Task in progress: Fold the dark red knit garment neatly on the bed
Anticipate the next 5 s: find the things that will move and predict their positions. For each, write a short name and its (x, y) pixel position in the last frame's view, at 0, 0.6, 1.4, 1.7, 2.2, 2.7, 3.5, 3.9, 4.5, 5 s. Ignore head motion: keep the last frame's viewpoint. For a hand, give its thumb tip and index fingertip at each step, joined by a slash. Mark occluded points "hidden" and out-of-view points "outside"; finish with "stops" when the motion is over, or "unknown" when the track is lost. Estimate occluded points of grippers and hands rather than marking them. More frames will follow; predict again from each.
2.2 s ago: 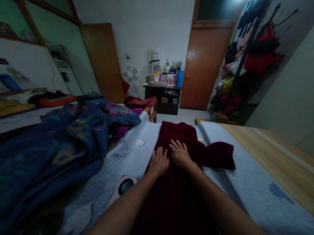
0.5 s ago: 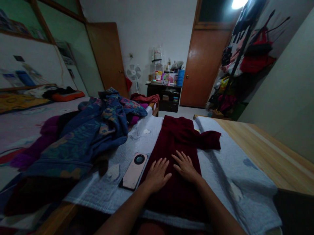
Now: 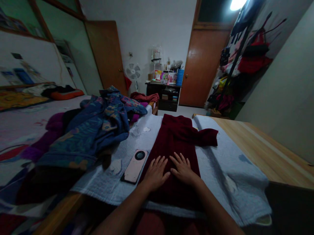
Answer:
left hand: (169, 173)/(168, 160) (167, 163)/(168, 159) (164, 147)/(166, 145) (165, 137)/(166, 132) (165, 133)/(166, 129) (162, 148)/(165, 143) (168, 165)/(167, 154) (166, 166)/(172, 158) (171, 170)/(171, 159) (171, 171)/(172, 160)
right hand: (171, 169)/(170, 157) (179, 178)/(173, 165) (172, 148)/(169, 143) (172, 148)/(168, 143) (171, 149)/(169, 143) (171, 150)/(169, 143) (169, 161)/(168, 151) (169, 172)/(170, 156) (171, 180)/(170, 157) (172, 155)/(170, 147)

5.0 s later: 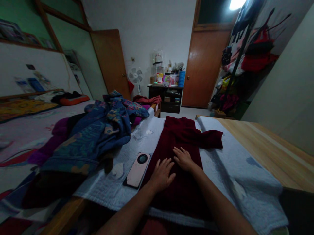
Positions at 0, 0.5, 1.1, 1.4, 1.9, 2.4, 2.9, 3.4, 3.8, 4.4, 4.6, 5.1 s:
left hand: (174, 175)/(175, 164) (175, 175)/(176, 165) (174, 175)/(176, 166) (173, 174)/(174, 165) (172, 173)/(171, 158) (168, 166)/(170, 158) (167, 169)/(171, 164) (172, 172)/(173, 164) (174, 173)/(173, 164) (174, 174)/(173, 163) unknown
right hand: (175, 158)/(172, 150) (172, 150)/(172, 144) (169, 147)/(171, 141) (170, 151)/(171, 145) (170, 158)/(171, 149) (170, 169)/(170, 156) (168, 180)/(170, 161) (169, 189)/(173, 161) (170, 197)/(174, 162) (173, 200)/(175, 166) (175, 200)/(175, 168) (181, 169)/(177, 167)

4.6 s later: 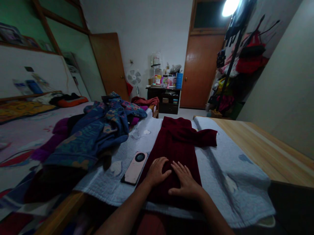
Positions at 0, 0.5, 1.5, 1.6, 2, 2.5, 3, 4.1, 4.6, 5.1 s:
right hand: (170, 194)/(171, 165) (176, 165)/(173, 164) (169, 149)/(167, 144) (168, 150)/(167, 144) (167, 156)/(167, 148) (166, 166)/(167, 154) (165, 175)/(167, 158) (164, 192)/(168, 163) (164, 192)/(169, 163) (165, 188)/(168, 163)

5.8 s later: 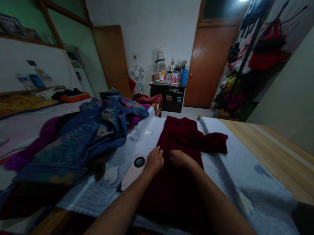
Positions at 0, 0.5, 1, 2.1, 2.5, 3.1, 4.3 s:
left hand: (162, 157)/(163, 152) (162, 158)/(165, 150) (164, 146)/(165, 144) (165, 136)/(166, 136) (165, 134)/(166, 134) (167, 133)/(168, 133) (168, 128)/(169, 128)
right hand: (171, 157)/(171, 159) (171, 147)/(170, 142) (172, 148)/(170, 143) (172, 148)/(174, 139) (173, 148)/(174, 139) stops

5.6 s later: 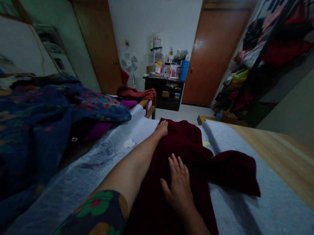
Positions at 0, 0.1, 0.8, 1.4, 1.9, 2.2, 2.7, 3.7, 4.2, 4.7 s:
left hand: (165, 130)/(167, 122) (167, 130)/(168, 123) (169, 130)/(167, 122) (174, 133)/(173, 128) (174, 133)/(173, 128) (173, 134)/(171, 130) (171, 138)/(167, 135) (171, 139)/(171, 137) stops

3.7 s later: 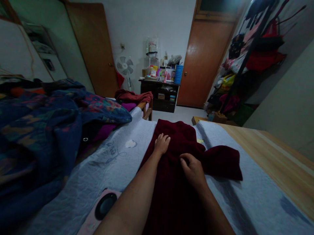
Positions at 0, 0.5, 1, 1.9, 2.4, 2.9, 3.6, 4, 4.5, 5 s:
left hand: (169, 138)/(168, 136) (169, 137)/(169, 136) (169, 137)/(169, 137) (167, 134)/(166, 136) (169, 137)/(163, 138) (168, 142)/(165, 143) (161, 136)/(161, 137) (167, 136)/(164, 136) (162, 137)/(163, 137) (164, 134)/(163, 135)
right hand: (184, 159)/(179, 157) (213, 159)/(211, 150) (215, 154)/(211, 153) (188, 163)/(187, 163) (189, 155)/(183, 159) (185, 155)/(184, 152) (180, 145)/(180, 143) (179, 148)/(178, 143) (175, 127)/(174, 132) (169, 132)/(171, 133)

